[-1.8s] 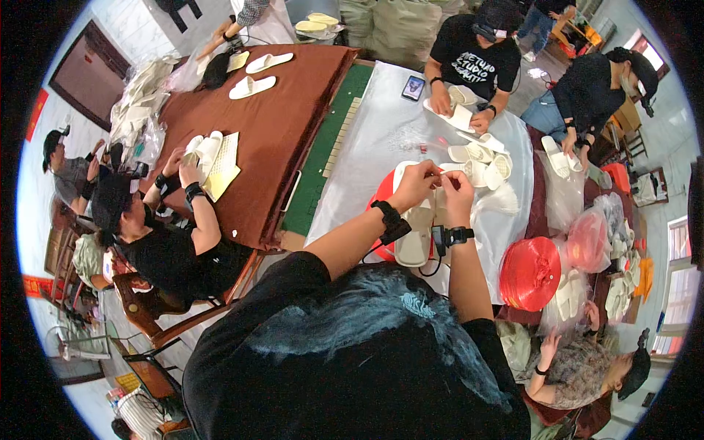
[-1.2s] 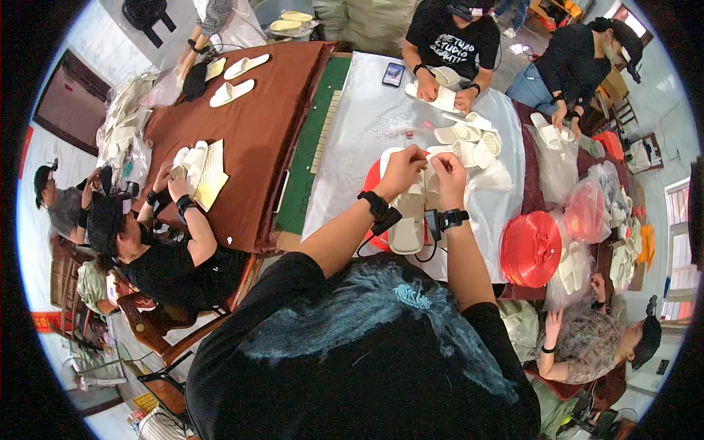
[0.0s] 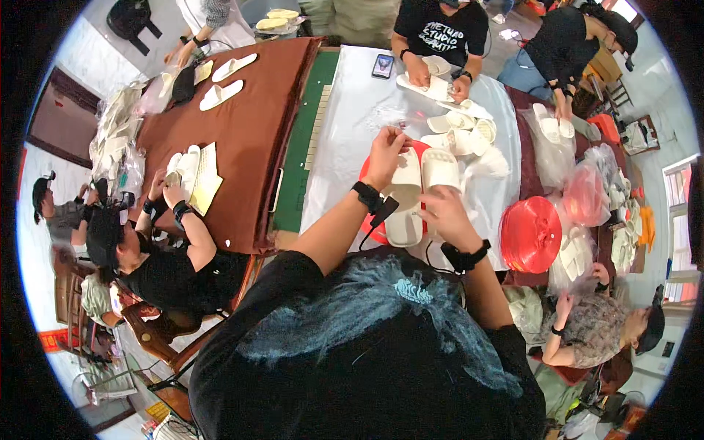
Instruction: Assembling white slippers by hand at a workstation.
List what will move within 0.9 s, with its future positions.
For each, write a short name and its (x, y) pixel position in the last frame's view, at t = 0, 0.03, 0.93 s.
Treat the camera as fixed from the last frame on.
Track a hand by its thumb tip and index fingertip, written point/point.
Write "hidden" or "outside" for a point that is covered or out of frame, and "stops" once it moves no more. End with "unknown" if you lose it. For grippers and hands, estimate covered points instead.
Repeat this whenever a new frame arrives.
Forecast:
pair of white slippers: (422, 191) (421, 192) (523, 204)
left hand: (402, 134)/(402, 135) (404, 134)/(404, 135) (355, 181)/(359, 166)
right hand: (421, 208)/(420, 195) (420, 212)/(419, 197) (512, 212)/(518, 207)

